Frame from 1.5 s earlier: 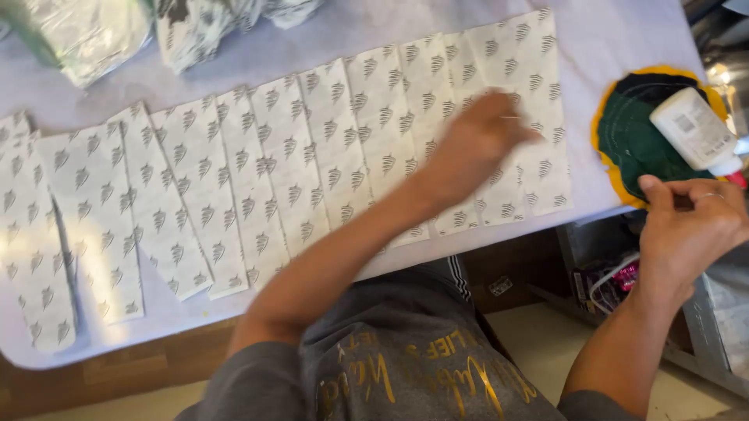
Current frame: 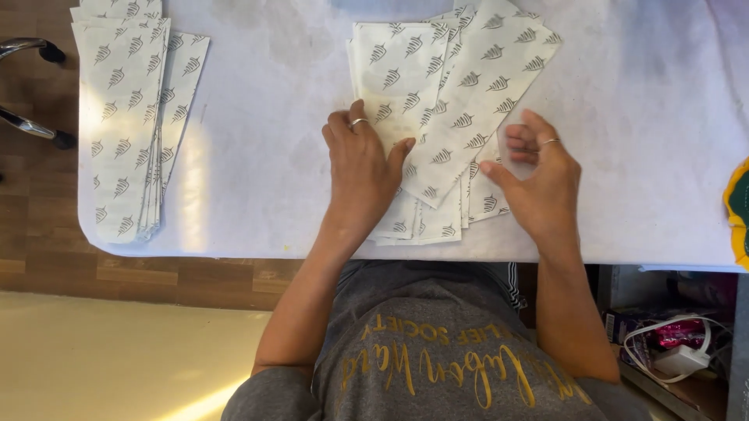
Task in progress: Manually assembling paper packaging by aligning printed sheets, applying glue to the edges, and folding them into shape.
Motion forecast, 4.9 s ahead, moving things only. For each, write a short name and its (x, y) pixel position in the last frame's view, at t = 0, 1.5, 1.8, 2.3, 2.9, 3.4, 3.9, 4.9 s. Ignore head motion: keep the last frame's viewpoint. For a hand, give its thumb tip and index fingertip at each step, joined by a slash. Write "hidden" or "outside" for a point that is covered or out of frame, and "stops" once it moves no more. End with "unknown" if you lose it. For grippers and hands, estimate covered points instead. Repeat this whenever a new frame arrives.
bundle of printed paper sleeves: (439, 117) (448, 116) (445, 117) (450, 118) (449, 107) (395, 101) (415, 118) (476, 151)
left hand: (408, 141)/(359, 107) (434, 137)/(403, 102) (432, 140)/(396, 108) (451, 140)/(406, 109) (419, 135)/(380, 97) (376, 123)/(388, 91) (425, 127)/(420, 99) (416, 156)/(389, 110)
right hand: (484, 167)/(528, 116) (738, 272)/outside outside/(744, 283) (481, 155)/(538, 98) (455, 135)/(470, 63) (492, 134)/(467, 116) (471, 183)/(527, 143) (655, 142)/(627, 107)

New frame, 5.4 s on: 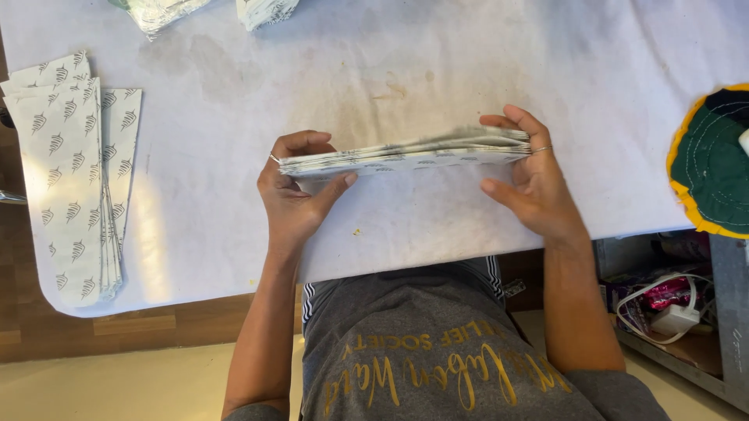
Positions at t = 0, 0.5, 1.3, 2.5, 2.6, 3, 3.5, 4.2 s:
right hand: (480, 187)/(511, 107) (532, 152)/(537, 135) (528, 136)/(525, 145) (530, 149)/(545, 138) (523, 150)/(534, 141) (529, 143)/(531, 149) (513, 153)/(529, 142) (517, 154)/(526, 149)

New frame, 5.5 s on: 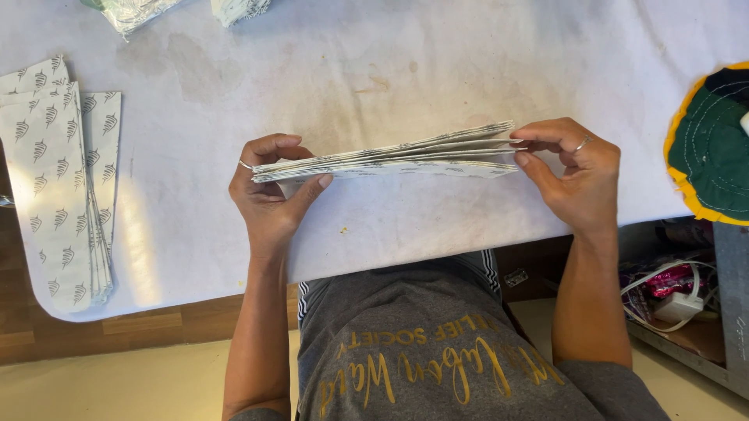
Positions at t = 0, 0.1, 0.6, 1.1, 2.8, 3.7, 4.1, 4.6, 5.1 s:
bundle of printed paper sleeves: (386, 156) (387, 155) (385, 158) (392, 177) (477, 328) outside outside outside outside
stack of tapered printed paper sleeves: (57, 184) (57, 184) (57, 184) (57, 184) (57, 184) (57, 184) (57, 184) (57, 184) (33, 199)
left hand: (330, 172)/(295, 144) (331, 172)/(294, 143) (330, 168)/(297, 145) (337, 188)/(309, 163) (436, 298)/(454, 314) outside outside (425, 7)/outside (94, 218)/(5, 237)
right hand: (518, 149)/(520, 136) (516, 141)/(520, 139) (471, 185)/(510, 102) (486, 168)/(504, 124) (512, 291)/(505, 287) outside outside outside (559, 72)/(561, 54)

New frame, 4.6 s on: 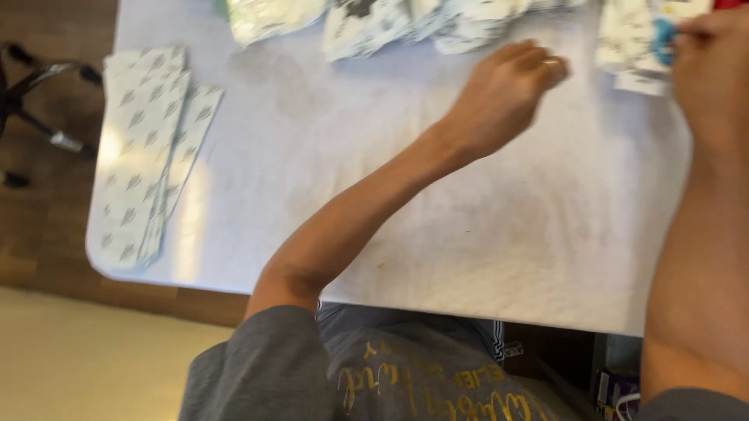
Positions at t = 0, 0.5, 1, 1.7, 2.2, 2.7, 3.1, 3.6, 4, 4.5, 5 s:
stack of tapered printed paper sleeves: (150, 158) (149, 137) (164, 138) (246, 159) (422, 178) (377, 162) (383, 165) stops
tapered printed paper sleeve: hidden hidden hidden hidden hidden (508, 183) (530, 192) (527, 204) stops
left hand: (541, 81)/(557, 73) (183, 169)/(104, 162) (205, 165)/(140, 161) (243, 182)/(239, 174) (409, 213)/(400, 209) (361, 191)/(345, 191) (499, 302)/(503, 281) (502, 310)/(507, 293) (502, 306)/(495, 303) (486, 297)/(495, 296) (486, 296)/(506, 266)
right hand: (690, 38)/(683, 25) (635, 169)/(641, 153) (575, 228)/(579, 218) (504, 237)/(501, 229) (447, 234)/(464, 207) (528, 219)/(550, 209) (560, 247)/(565, 240) (505, 312)/(510, 294) (508, 307)/(511, 309) (517, 309)/(534, 295) (512, 285)/(551, 259)

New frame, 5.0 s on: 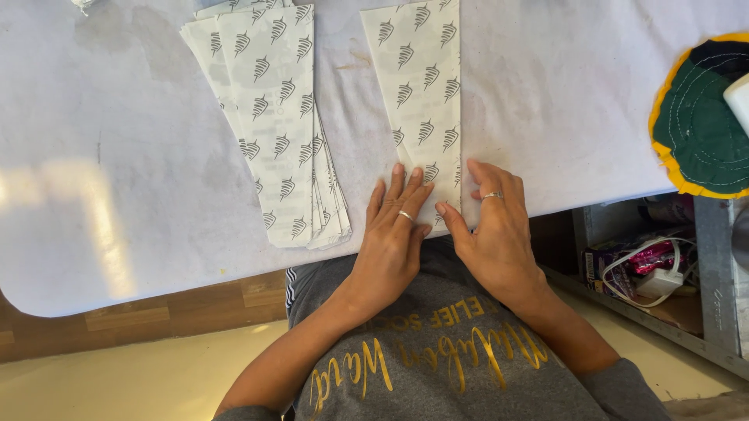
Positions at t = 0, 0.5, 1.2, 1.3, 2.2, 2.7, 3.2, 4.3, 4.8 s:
stack of tapered printed paper sleeves: (272, 123) (272, 123) (226, 130) (222, 135) (142, 159) stops
tapered printed paper sleeve: (419, 115) (442, 107) (593, 81) (593, 81) (593, 81) (593, 81) (593, 81) (593, 81) (620, 61)
tapered printed paper sleeve: hidden hidden hidden hidden (409, 128) (415, 121) (415, 112) (429, 106) (541, 75)
left hand: (424, 223)/(431, 187) (420, 207)/(418, 178) (350, 189)/(335, 136) (343, 191)/(319, 134) (427, 183)/(397, 134) (419, 247)/(419, 232) (432, 230)/(428, 228) (445, 214)/(450, 178) (552, 185)/(555, 149)
right hand: (443, 203)/(472, 163) (490, 160)/(498, 140) (469, 163)/(473, 139) (451, 172)/(455, 143) (426, 173)/(435, 133) (422, 250)/(424, 240) (444, 227)/(440, 227) (545, 170)/(560, 148) (598, 163)/(608, 127)

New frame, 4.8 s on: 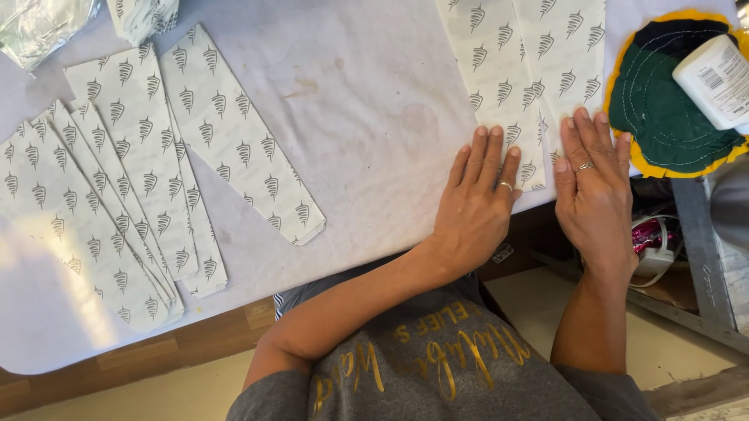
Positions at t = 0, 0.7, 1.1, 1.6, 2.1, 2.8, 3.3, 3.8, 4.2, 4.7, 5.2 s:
tapered printed paper sleeve: (239, 134) (239, 134) (341, 137) (348, 137) (344, 139) (385, 117) (428, 101) (413, 112) stops
tapered printed paper sleeve: (135, 158) (135, 158) (135, 158) (135, 158) (135, 158) (135, 158) (135, 158) (146, 179) (253, 146) (298, 152) (307, 153)
left hand: (518, 184)/(516, 149) (356, 176)/(324, 145) (410, 200)/(373, 157) (397, 249)/(391, 229) (392, 244)/(387, 244) (421, 218)/(422, 181) (455, 202)/(463, 165) (222, 201)/(178, 168) (352, 183)/(298, 148) (357, 258)/(345, 225) (359, 258)/(355, 254)
right hand: (560, 158)/(564, 121) (553, 163)/(563, 134) (427, 214)/(420, 185) (398, 248)/(394, 235) (398, 241)/(402, 241) (497, 195)/(494, 172) (506, 192)/(504, 164) (477, 189)/(478, 164) (386, 233)/(366, 202) (364, 262)/(349, 232) (369, 256)/(364, 251)

